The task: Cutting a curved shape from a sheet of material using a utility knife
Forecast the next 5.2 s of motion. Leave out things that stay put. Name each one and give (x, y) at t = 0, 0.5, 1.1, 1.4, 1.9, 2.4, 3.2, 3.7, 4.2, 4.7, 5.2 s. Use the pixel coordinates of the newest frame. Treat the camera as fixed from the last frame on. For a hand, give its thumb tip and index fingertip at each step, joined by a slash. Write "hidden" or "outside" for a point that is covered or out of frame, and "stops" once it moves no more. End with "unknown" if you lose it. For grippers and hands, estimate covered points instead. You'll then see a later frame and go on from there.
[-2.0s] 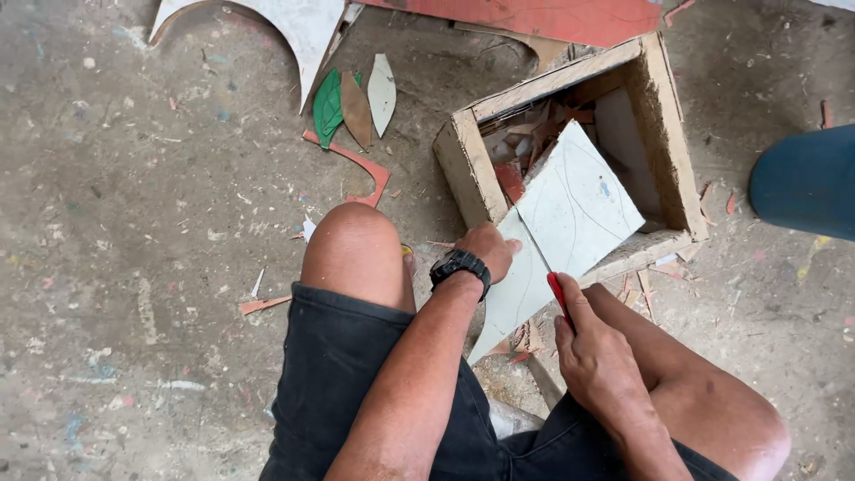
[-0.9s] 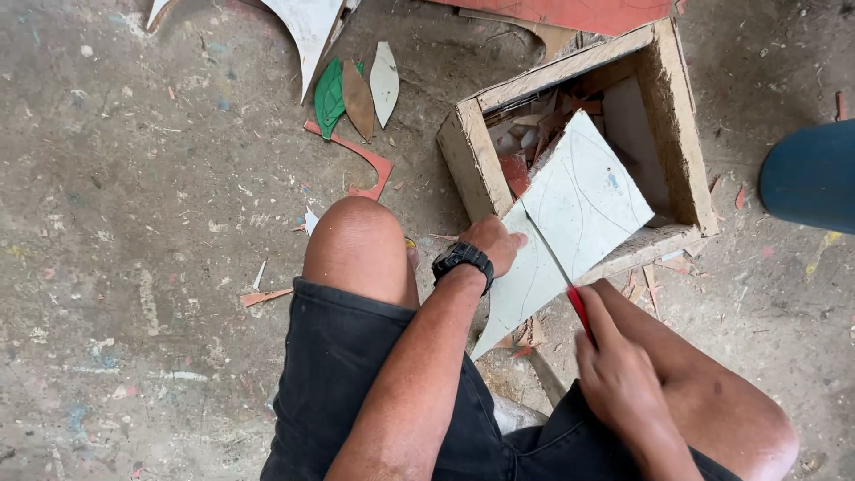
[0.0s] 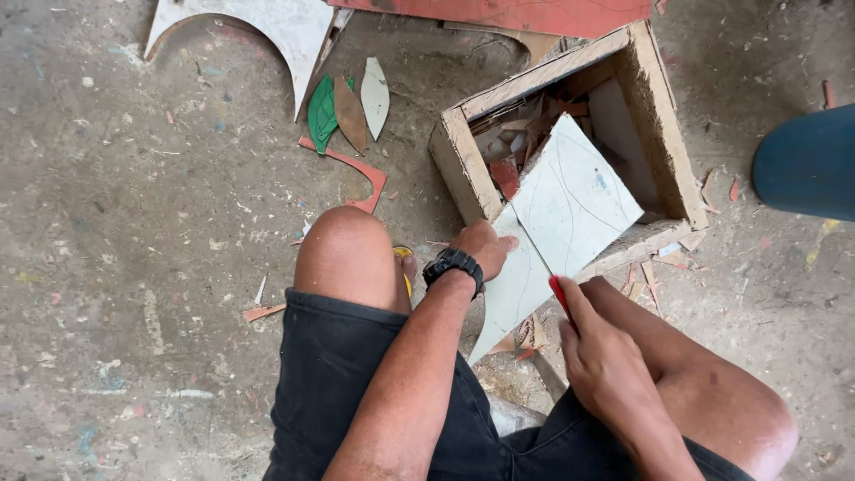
red-handled knife: (553, 279) (541, 263) (554, 286) (595, 345) (554, 287) (555, 286) (553, 281) (547, 273) (546, 266) (607, 356) (553, 283)
right hand: (564, 323)/(558, 278) (551, 307)/(546, 259) (563, 331)/(558, 283) (609, 406)/(603, 347) (560, 329)/(555, 285) (567, 329)/(560, 285) (562, 324)/(557, 281) (559, 312)/(553, 268) (554, 300)/(553, 263) (623, 413)/(624, 353) (563, 326)/(554, 283)

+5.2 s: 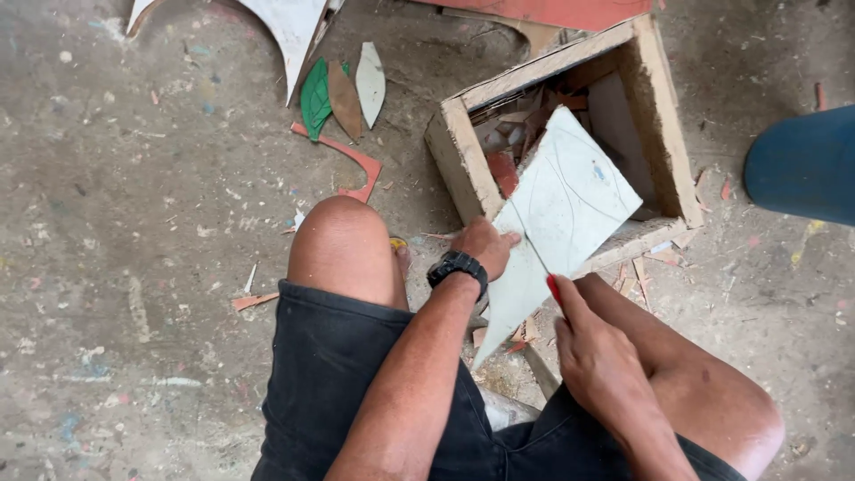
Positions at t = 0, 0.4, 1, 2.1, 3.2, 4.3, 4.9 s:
white sheet with drawn curves: (556, 216) (555, 215) (543, 201) (549, 190) (545, 192) (562, 205) (537, 194)
red-handled knife: (550, 278) (624, 380) (529, 242) (535, 244) (555, 282) (583, 336) (559, 311)
left hand: (517, 233)/(488, 232) (518, 235)/(495, 238) (509, 219)/(480, 219) (516, 232)/(480, 213) (513, 232)/(479, 212) (519, 241)/(480, 220) (505, 230)/(474, 225)
right hand: (559, 322)/(551, 279) (651, 437)/(641, 388) (541, 282)/(537, 241) (545, 287)/(546, 242) (566, 324)/(558, 282) (597, 394)/(601, 335) (567, 364)/(568, 309)

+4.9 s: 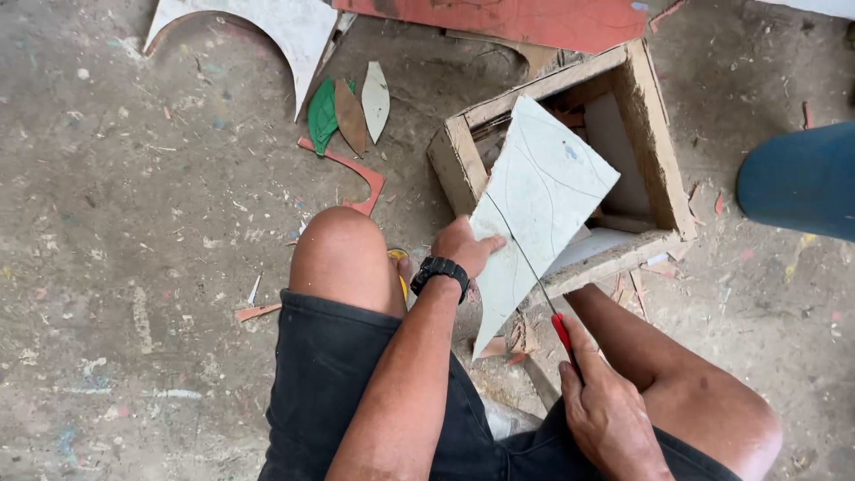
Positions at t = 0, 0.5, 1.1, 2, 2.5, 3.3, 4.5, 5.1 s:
red-handled knife: (556, 317) (581, 345) (600, 380) (537, 293) (531, 287) (560, 340) (549, 310) (551, 310)
left hand: (503, 238)/(473, 234) (506, 235)/(475, 216) (507, 236)/(473, 215) (494, 207)/(469, 221) (513, 191)/(450, 179) (511, 186)/(451, 178) (493, 220)/(488, 203) (488, 269)/(474, 270)
right hand: (564, 367)/(565, 314) (588, 395)/(590, 339) (622, 436)/(610, 386) (540, 335)/(541, 290) (535, 331)/(536, 286) (566, 395)/(570, 338) (555, 357)/(557, 309) (559, 363)/(556, 310)

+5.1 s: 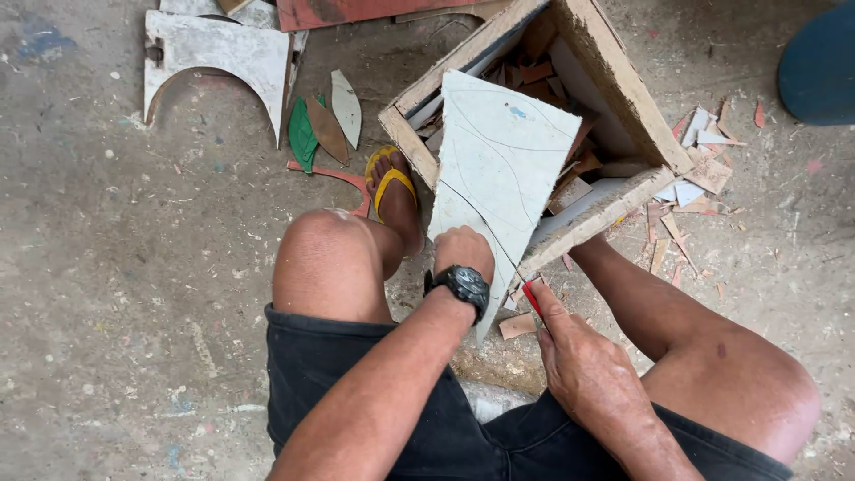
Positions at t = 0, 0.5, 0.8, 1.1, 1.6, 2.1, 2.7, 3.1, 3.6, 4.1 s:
white sheet with drawn curves: (497, 176) (530, 171) (509, 172) (518, 167) (519, 167) (521, 167) (519, 168) (520, 168) (514, 183) (521, 175)
red-handled knife: (526, 285) (532, 287) (536, 284) (525, 281) (531, 283) (517, 267) (516, 263) (530, 279) (529, 284) (581, 353)
left hand: (478, 251)/(466, 254) (483, 249)/(477, 248) (483, 254)/(489, 248) (504, 249)/(500, 240) (495, 251)/(495, 244) (499, 249)/(494, 246) (497, 249)/(497, 245) (501, 248)/(490, 258) (473, 235)/(491, 205) (478, 230)/(494, 200)
right hand: (542, 339)/(534, 283) (547, 341)/(544, 286) (554, 336)/(545, 282) (535, 334)/(531, 279) (543, 331)/(544, 279) (528, 314)/(527, 264) (526, 307)/(527, 260) (543, 327)/(541, 274) (543, 333)/(538, 282) (606, 420)/(599, 357)

